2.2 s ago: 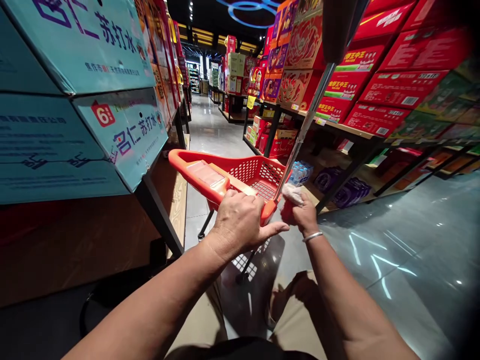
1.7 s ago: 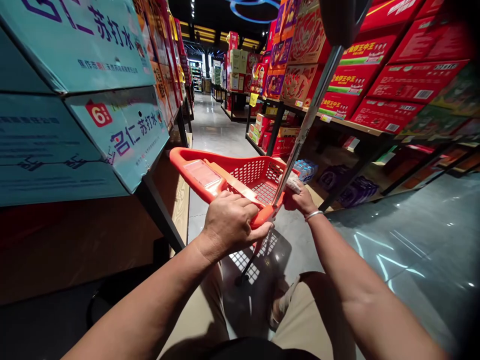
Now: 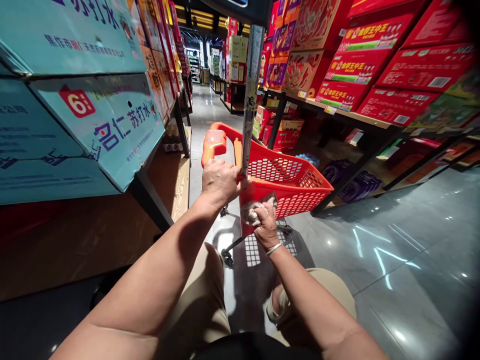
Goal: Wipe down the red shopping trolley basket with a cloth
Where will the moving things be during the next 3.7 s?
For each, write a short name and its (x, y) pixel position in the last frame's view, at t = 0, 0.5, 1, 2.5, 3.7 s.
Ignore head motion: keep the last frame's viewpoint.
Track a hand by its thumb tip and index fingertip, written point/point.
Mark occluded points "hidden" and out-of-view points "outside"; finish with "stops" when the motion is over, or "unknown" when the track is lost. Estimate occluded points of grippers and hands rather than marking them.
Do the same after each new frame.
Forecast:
beige cleaning cloth: (257, 210) (256, 205) hidden (248, 218) (237, 233)
left hand: (250, 178)/(238, 176) (240, 172)/(235, 178) (269, 185)/(276, 165) (256, 182)/(254, 186) (254, 183)/(254, 187)
right hand: (253, 218)/(245, 209) (250, 215)/(245, 210) (252, 184)/(250, 171) (245, 219)/(246, 212) (241, 236)/(237, 230)

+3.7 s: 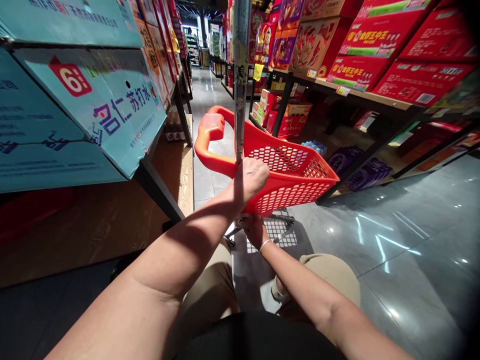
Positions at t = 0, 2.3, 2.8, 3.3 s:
beige cleaning cloth: (243, 221) hidden (323, 201) (276, 178)

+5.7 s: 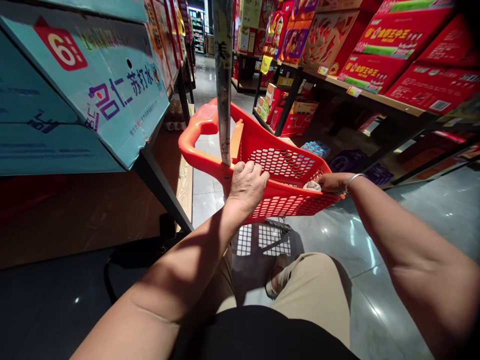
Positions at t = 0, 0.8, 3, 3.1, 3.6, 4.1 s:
red shopping trolley: (270, 178) (259, 172) (261, 168) (261, 167) (257, 166) (254, 166)
beige cleaning cloth: (313, 186) (318, 186) hidden hidden (303, 216) (300, 189)
left hand: (263, 176)/(262, 183) (255, 174)/(259, 172) (278, 178)/(263, 175) (280, 178)/(265, 175) (288, 186)/(288, 188) (287, 191)/(284, 189)
right hand: (321, 179)/(320, 175) (316, 194)/(312, 185) unknown

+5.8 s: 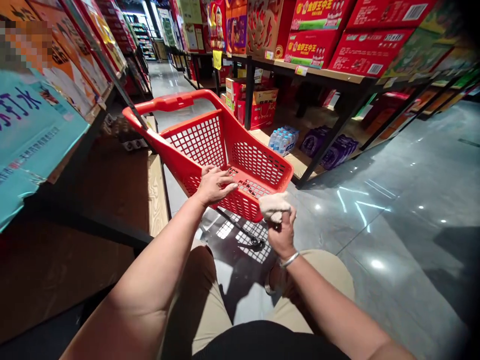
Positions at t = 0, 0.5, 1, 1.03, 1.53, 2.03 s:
beige cleaning cloth: (275, 206) (267, 208) (261, 224) (261, 225) (287, 205) (291, 177)
left hand: (239, 186)/(238, 188) (257, 198)/(255, 200) (260, 200)/(252, 200) (260, 201)/(252, 200) (260, 200)/(249, 203) (247, 197)/(241, 204)
right hand: (273, 217)/(275, 202) (258, 221)/(253, 219) unknown

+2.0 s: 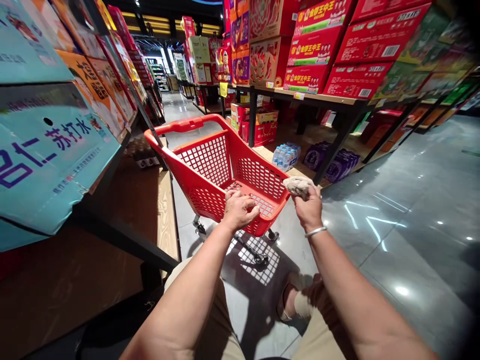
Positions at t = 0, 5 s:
beige cleaning cloth: (299, 187) (260, 220)
right hand: (292, 197)/(292, 188) (251, 228)/(251, 220)

